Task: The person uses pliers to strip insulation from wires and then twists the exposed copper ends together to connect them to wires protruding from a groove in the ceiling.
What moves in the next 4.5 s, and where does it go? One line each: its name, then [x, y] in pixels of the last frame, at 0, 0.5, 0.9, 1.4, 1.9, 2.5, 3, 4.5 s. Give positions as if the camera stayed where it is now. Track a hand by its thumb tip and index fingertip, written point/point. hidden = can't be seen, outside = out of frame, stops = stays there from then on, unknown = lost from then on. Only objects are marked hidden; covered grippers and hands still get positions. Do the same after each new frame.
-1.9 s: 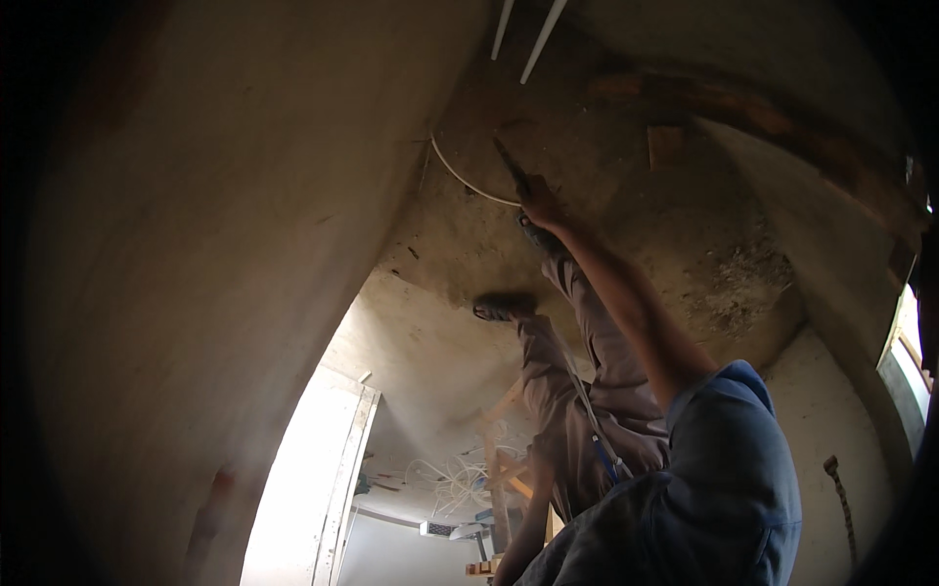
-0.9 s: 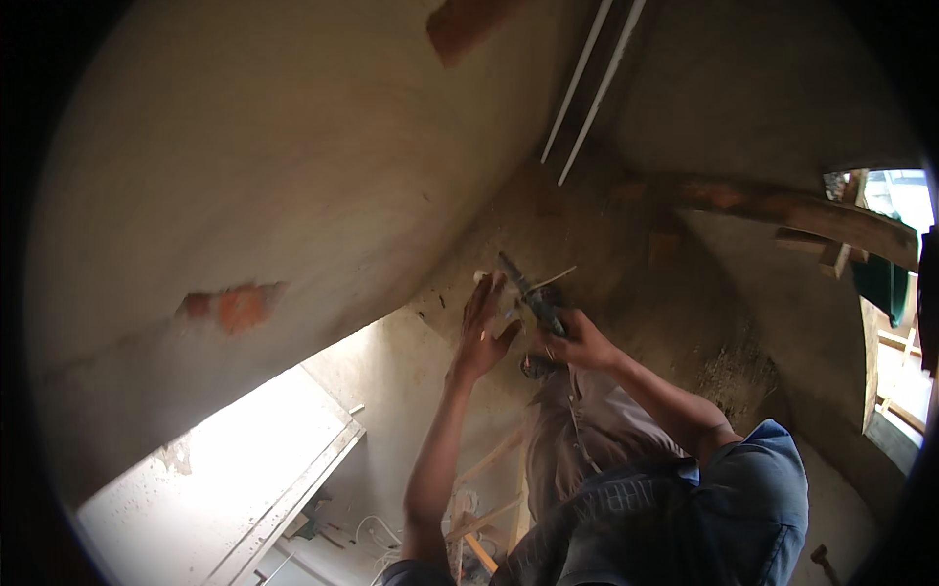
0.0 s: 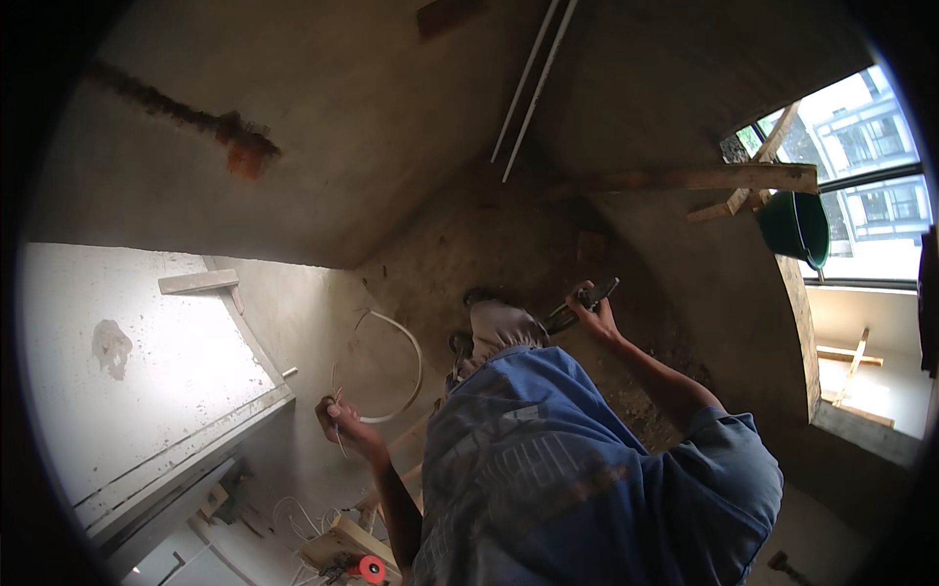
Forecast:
dark-handled pliers: [584, 303] [575, 265] [544, 253] [536, 245] hidden hidden hidden hidden
short white cable with stripped ends: [420, 369] [416, 377] [425, 350] [425, 349] [415, 330] [403, 315] hidden [404, 319]
left hand: [327, 406]/[343, 400] [306, 397]/[303, 402] [298, 369]/[297, 378] [292, 348]/[293, 359] [326, 363]/[325, 367] [342, 348]/[335, 343] [348, 352]/[341, 345] [262, 381]/[270, 376]
right hand: [571, 298]/[573, 298] [562, 256]/[560, 259] [535, 244]/[533, 250] [526, 238]/[524, 241] [508, 264]/[501, 252] outside unknown

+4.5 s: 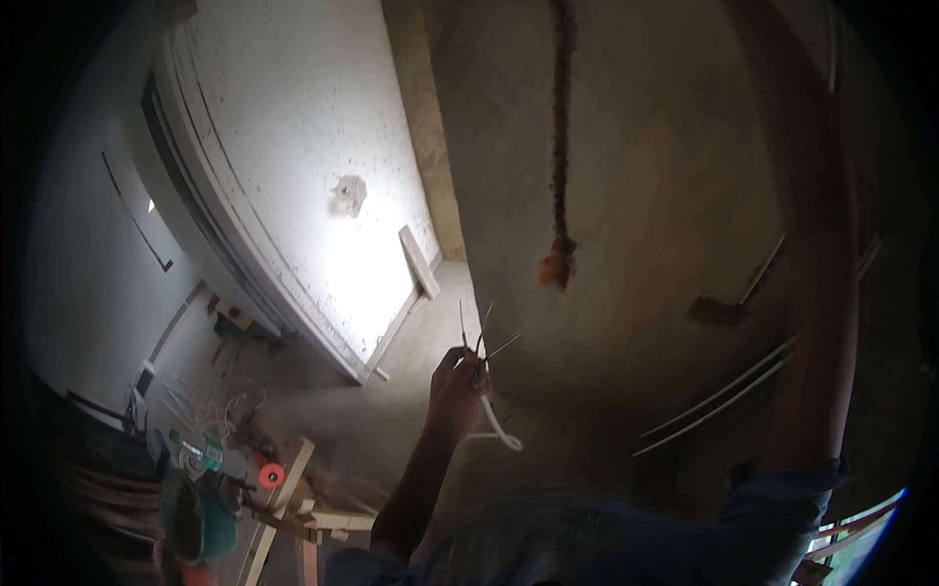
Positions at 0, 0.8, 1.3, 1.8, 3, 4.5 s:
short white cable with stripped ends: [508, 439] [567, 203] [627, 88] [607, 94] [608, 154] [673, 107]
left hand: [461, 358]/[466, 362] outside/[473, 9] outside outside outside outside

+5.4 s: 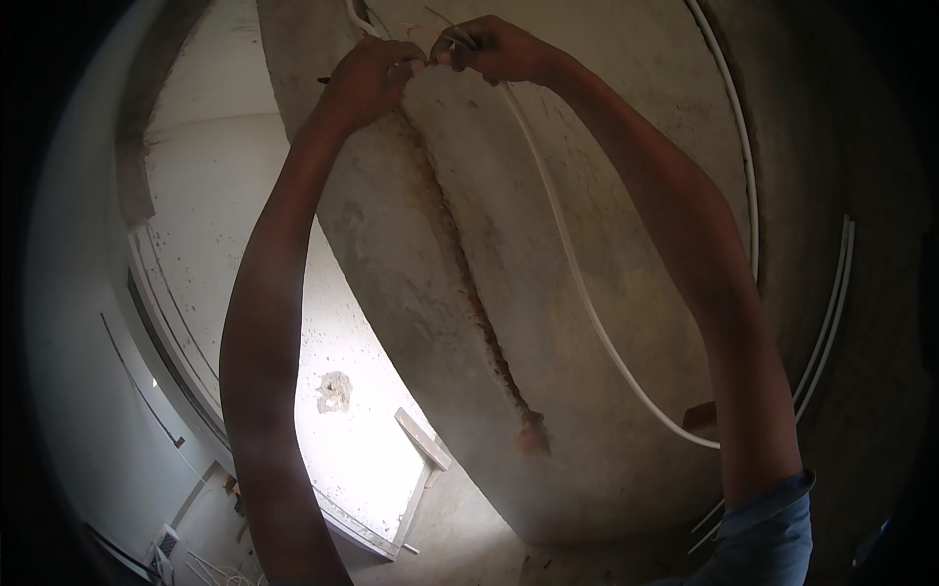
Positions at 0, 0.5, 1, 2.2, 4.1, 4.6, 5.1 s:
short white cable with stripped ends: [580, 286] [553, 280] [550, 277] [603, 340] hidden [541, 305] [521, 294]
long white supply cable with exposed wires: [362, 23] [369, 25] [369, 32] hidden hidden [377, 42] [360, 46]
left hand: [416, 64]/[416, 60] [428, 61]/[428, 61] [423, 68]/[421, 69] [448, 284]/[453, 276] unknown
right hand: [444, 61]/[437, 64] [456, 65]/[454, 65] [449, 72]/[441, 73] [513, 53]/[505, 42] unknown

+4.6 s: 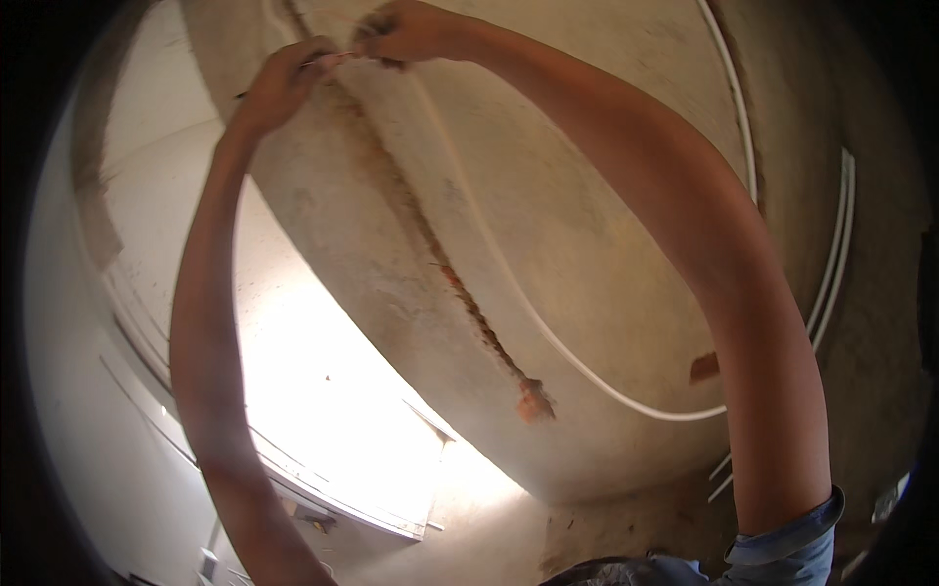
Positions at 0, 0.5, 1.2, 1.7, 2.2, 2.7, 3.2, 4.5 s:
short white cable with stripped ends: [506, 271] [480, 263] [494, 259] [470, 270] [426, 291] [433, 268] [429, 276] [498, 243]
long white supply cable with exposed wires: [282, 25] [264, 34] [262, 28] [258, 24] [256, 25] [247, 31] [245, 19] [247, 14]
left hand: [328, 58]/[333, 50] [326, 64]/[331, 61] [328, 59]/[335, 54] [334, 47]/[332, 49] [326, 57]/[325, 60] [312, 64]/[306, 73] [320, 45]/[315, 58] [302, 59]/[319, 56]
right hand: [343, 58]/[362, 59] [349, 56]/[354, 62] [350, 50]/[356, 58] [366, 33]/[368, 15] [372, 76]/[348, 63] [341, 75]/[338, 63] [357, 61]/[340, 48] [350, 44]/[333, 42]

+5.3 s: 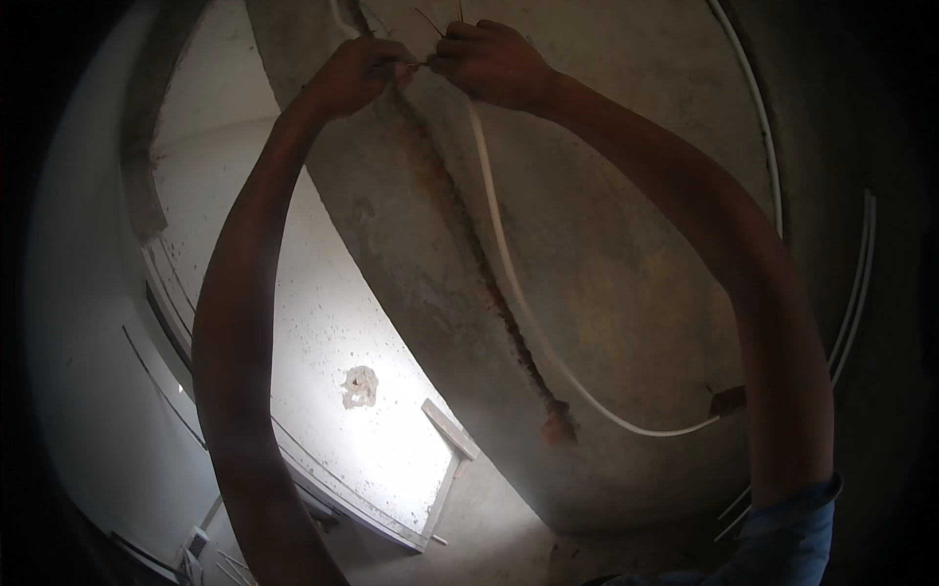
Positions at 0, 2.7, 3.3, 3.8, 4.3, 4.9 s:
dark-handled pliers: hidden outside [548, 566] [474, 168] [474, 138] [467, 117]
short white cable with stripped ends: [512, 281] hidden [499, 295] [528, 298] [532, 304] [528, 292]
long white supply cable with exposed wires: [343, 25] hidden [352, 56] [353, 42] [370, 47] [362, 44]
right hand: [453, 73]/[440, 65] outside [555, 582]/[566, 561] [461, 198]/[472, 210] [447, 132]/[461, 149] [458, 144]/[472, 146]

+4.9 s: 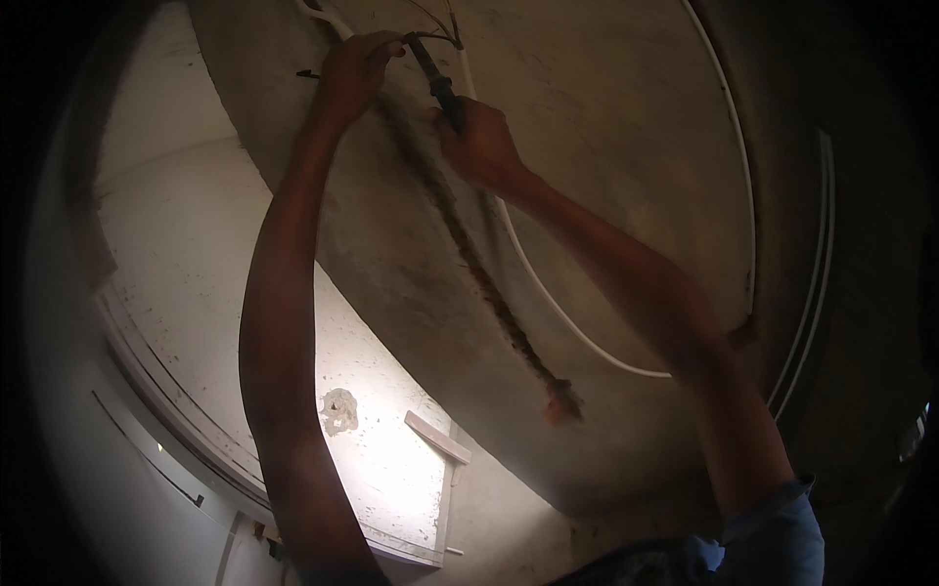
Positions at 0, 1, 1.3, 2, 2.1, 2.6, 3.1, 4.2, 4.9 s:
dark-handled pliers: [442, 88] [432, 82] [431, 80] [425, 85] [420, 90] [428, 88] [437, 95] [432, 85] [443, 85]
short white cable with stripped ends: [525, 264] [521, 250] [523, 251] [519, 255] [515, 260] [523, 259] [528, 259] [527, 244] [535, 246]
long white supply cable with exposed wires: [329, 19] [320, 8] [323, 6] outside outside outside [347, 5] outside outside
left hand: [397, 45]/[401, 39] [389, 42]/[385, 36] [386, 40]/[385, 33] [392, 34]/[390, 30] [388, 36]/[389, 32] [393, 34]/[388, 30] [419, 64]/[409, 53] [401, 42]/[396, 29] [415, 16]/[412, 33]
right hand: [435, 116]/[446, 119] [427, 112]/[443, 111] [424, 112]/[438, 102] [414, 106]/[424, 110] [410, 108]/[422, 115] [415, 106]/[432, 113] [429, 118]/[441, 117] [431, 113]/[440, 112] [438, 113]/[448, 117]

